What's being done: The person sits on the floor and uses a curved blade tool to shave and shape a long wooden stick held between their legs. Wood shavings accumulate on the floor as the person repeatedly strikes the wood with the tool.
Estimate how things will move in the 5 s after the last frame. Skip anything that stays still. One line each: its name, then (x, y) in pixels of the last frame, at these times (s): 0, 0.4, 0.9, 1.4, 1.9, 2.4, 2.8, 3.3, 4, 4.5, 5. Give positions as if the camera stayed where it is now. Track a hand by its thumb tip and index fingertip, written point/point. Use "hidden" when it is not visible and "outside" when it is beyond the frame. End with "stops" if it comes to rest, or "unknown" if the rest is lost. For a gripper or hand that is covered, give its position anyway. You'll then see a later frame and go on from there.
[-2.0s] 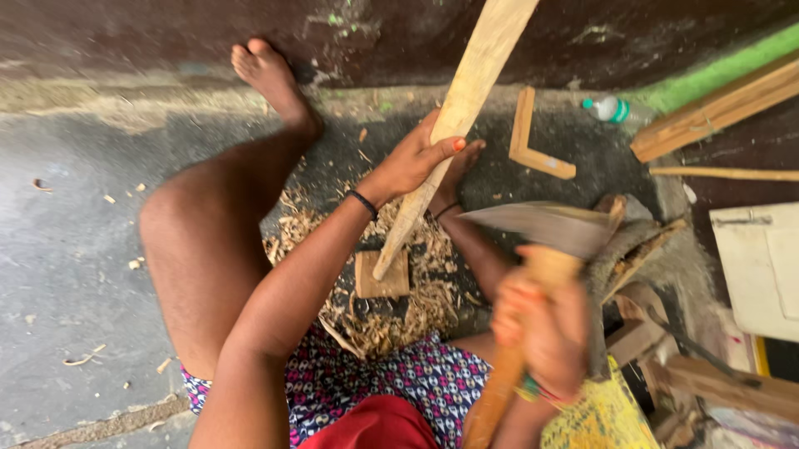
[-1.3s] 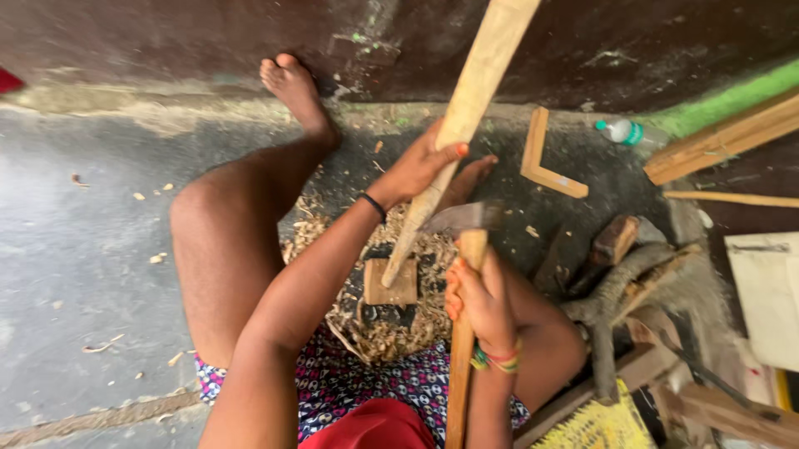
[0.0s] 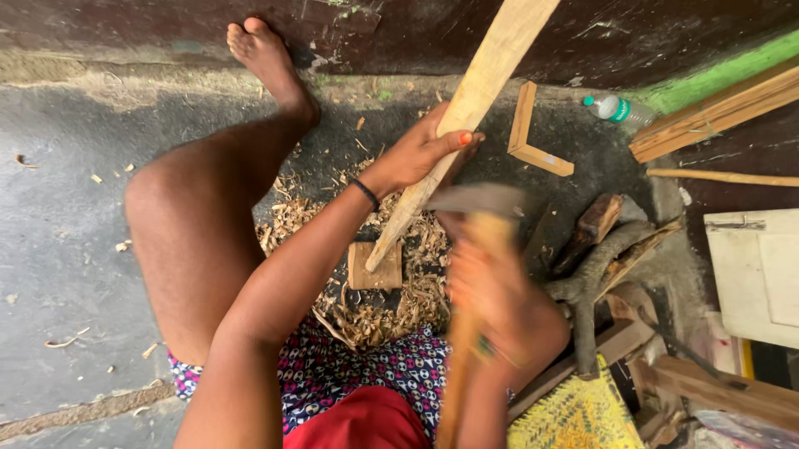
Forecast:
long tapered wooden stick: (464, 112) (451, 103) (439, 99) (446, 115) (415, 121) (393, 138) (350, 95) (373, 82) (434, 116) (436, 112) (456, 114)
wooden-handled adze: (474, 289) (525, 310) (437, 300) (444, 330) (430, 369) (457, 406) (472, 387) (446, 358) (513, 333) (546, 330) (453, 302)
left hand: (466, 139)/(470, 110) (456, 130)/(453, 99) (444, 131)/(444, 104) (456, 135)/(457, 109) (425, 162)/(422, 120) (405, 149)/(403, 125) (360, 122)/(362, 113) (383, 130)/(386, 130) (443, 123)/(439, 114) (444, 134)/(442, 105) (455, 145)/(459, 112)
right hand: (481, 243)/(474, 230) (527, 275)/(527, 242) (433, 245)/(430, 252) (428, 294)/(431, 285) (404, 341)/(406, 332) (450, 366)/(446, 352) (467, 352)/(460, 351) (440, 319)/(434, 317) (520, 290)/(507, 273) (566, 306)/(540, 266) (454, 257)/(443, 241)

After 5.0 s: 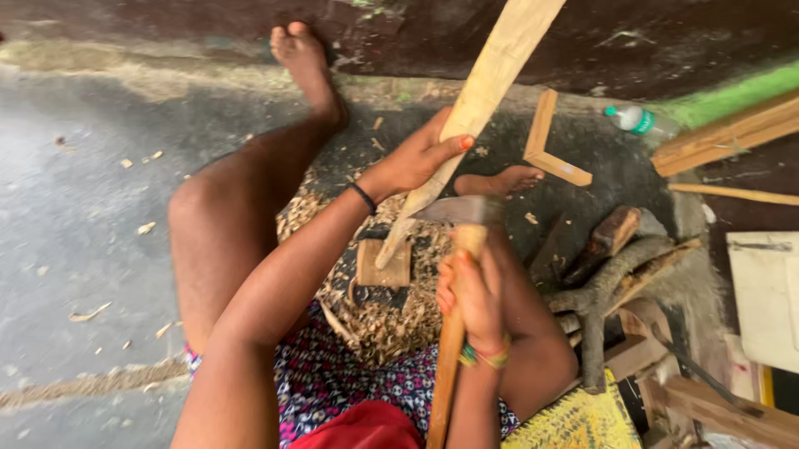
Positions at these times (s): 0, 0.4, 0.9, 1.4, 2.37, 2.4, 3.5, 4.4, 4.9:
long tapered wooden stick: (469, 116) (450, 115) (443, 109) (425, 110) (430, 99) (429, 99) (436, 97) (436, 94) (441, 101)
wooden-handled adze: (458, 299) (500, 294) (534, 292) (552, 255) (539, 219) (520, 218) (484, 229) (557, 211) (460, 238)
left hand: (467, 146)/(472, 115) (461, 128)/(460, 101) (452, 113)/(448, 87) (441, 92)/(440, 70) (442, 90)/(434, 78) (442, 90)/(433, 79) (448, 97)/(432, 85) (448, 90)/(435, 75) (452, 96)/(434, 79)
right hand: (461, 256)/(451, 240) (513, 250)/(496, 234) (552, 262)/(531, 238) (581, 221)/(557, 202) (553, 180)/(526, 171) (536, 183)/(512, 176) (491, 172)/(476, 170) (586, 156)/(554, 153) (457, 186)/(442, 189)

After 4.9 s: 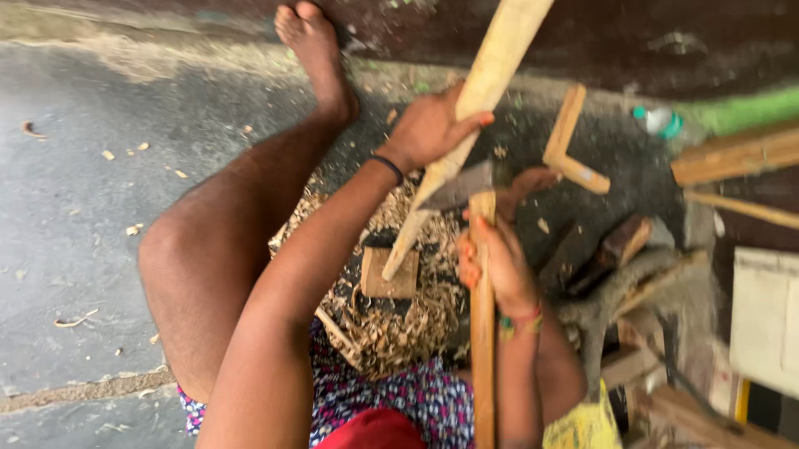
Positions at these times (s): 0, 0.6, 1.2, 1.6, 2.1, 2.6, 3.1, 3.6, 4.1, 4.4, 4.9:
long tapered wooden stick: (471, 115) (462, 116) (459, 117) (452, 120) (456, 126) (458, 126) (451, 130) (459, 116) (463, 107) (464, 115) (468, 116)
wooden-handled adze: (482, 277) (490, 274) (615, 270) (485, 283) (515, 285) (458, 341) (472, 340) (564, 319) (477, 271) (558, 278) (477, 281)
left hand: (486, 113)/(464, 85) (483, 112)/(466, 84) (479, 110)/(463, 88) (475, 117)/(457, 92) (478, 116)/(460, 98) (482, 105)/(462, 89) (494, 98)/(474, 77) (494, 98)/(489, 60) (500, 98)/(495, 52) (496, 101)/(492, 62) (499, 98)/(487, 57)
right hand: (483, 220)/(465, 217) (501, 215)/(478, 210) (664, 225)/(619, 201) (481, 218)/(464, 218) (528, 277)/(513, 249) (449, 300)/(448, 301) (465, 298)/(461, 296) (580, 273)/(571, 253) (473, 215)/(462, 210) (577, 239)/(550, 215) (477, 216)/(466, 211)

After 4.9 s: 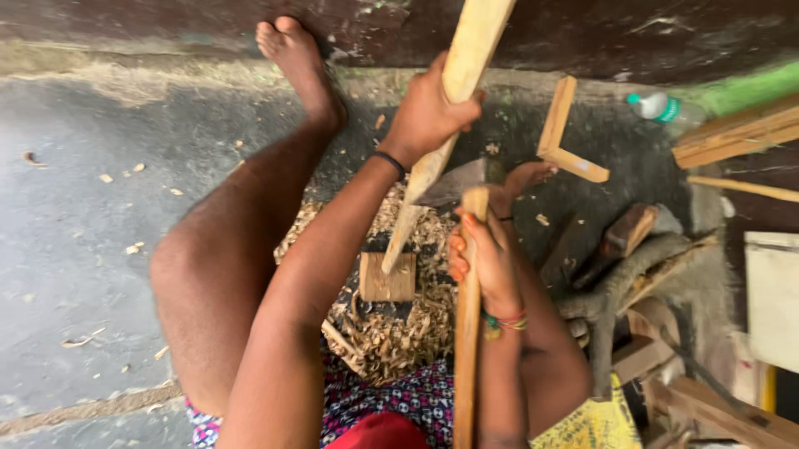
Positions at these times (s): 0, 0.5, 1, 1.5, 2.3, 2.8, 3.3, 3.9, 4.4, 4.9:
long tapered wooden stick: (452, 112) (444, 120) (446, 115) (450, 116) (447, 119) (445, 123) (439, 124) (451, 106) (444, 123) (441, 118)
wooden-handled adze: (469, 277) (599, 274) (516, 258) (461, 287) (453, 293) (628, 281) (494, 271) (443, 310) (597, 288) (544, 274)
left hand: (480, 92)/(467, 52) (479, 96)/(464, 59) (475, 94)/(457, 57) (483, 96)/(462, 56) (474, 105)/(455, 64) (475, 96)/(458, 61) (471, 96)/(451, 62) (483, 84)/(455, 29) (476, 101)/(455, 69) (473, 97)/(453, 55)
right hand: (466, 211)/(456, 207) (608, 241)/(582, 216) (512, 213)/(499, 207) (455, 221)/(446, 219) (446, 237)/(438, 230) (663, 263)/(632, 223) (489, 221)/(479, 213) (419, 273)/(416, 271) (604, 247)/(579, 223) (552, 225)/(533, 210)

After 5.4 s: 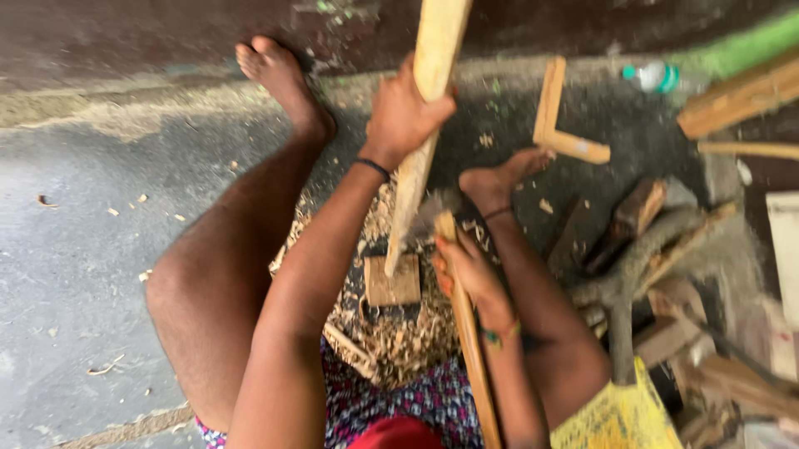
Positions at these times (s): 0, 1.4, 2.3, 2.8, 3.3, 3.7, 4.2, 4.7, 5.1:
wooden-handled adze: (461, 299) (476, 286) (453, 309) (530, 283) (546, 270) (449, 299) (537, 282) (498, 292) (451, 313)
left hand: (453, 90)/(428, 50) (449, 100)/(428, 69) (457, 97)/(425, 50) (451, 101)/(430, 68) (449, 96)/(429, 66) (449, 97)/(425, 54) (447, 97)/(429, 63) (446, 99)/(427, 68) (444, 98)/(427, 70)
right hand: (440, 238)/(434, 237) (471, 237)/(459, 232) (429, 250)/(425, 248) (536, 241)/(510, 224) (554, 223)/(536, 205) (428, 238)/(422, 231) (552, 248)/(530, 226) (489, 238)/(480, 230) (430, 255)/(425, 256)

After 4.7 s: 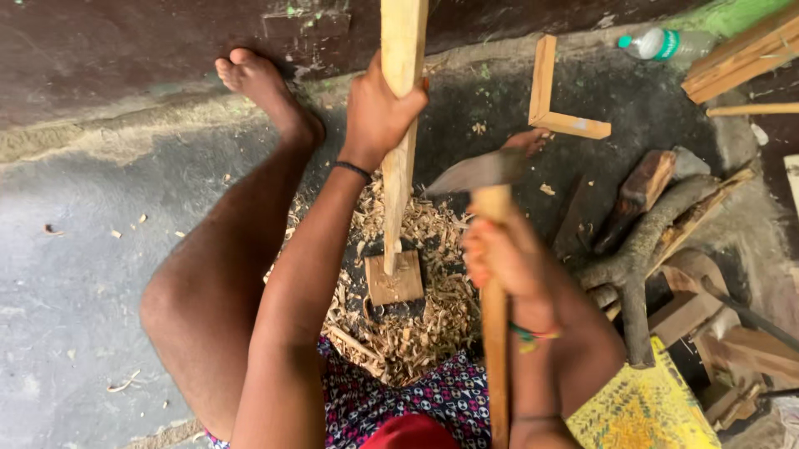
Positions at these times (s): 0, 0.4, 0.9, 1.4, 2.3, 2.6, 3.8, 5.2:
wooden-handled adze: (493, 274) (451, 298) (533, 260) (453, 289) (451, 323) (435, 322) (450, 329) (447, 311)
left hand: (422, 80)/(400, 49) (420, 79)/(400, 52) (412, 79)/(402, 65) (410, 79)/(404, 58) (412, 82)/(407, 65) (417, 83)/(395, 55) (434, 66)/(407, 51) (441, 63)/(420, 47)
right hand: (479, 220)/(471, 213) (425, 242)/(420, 244) (535, 222)/(518, 211) (429, 242)/(426, 247) (426, 277)/(423, 275) (409, 274)/(409, 274) (422, 277)/(420, 275) (416, 258)/(413, 260)

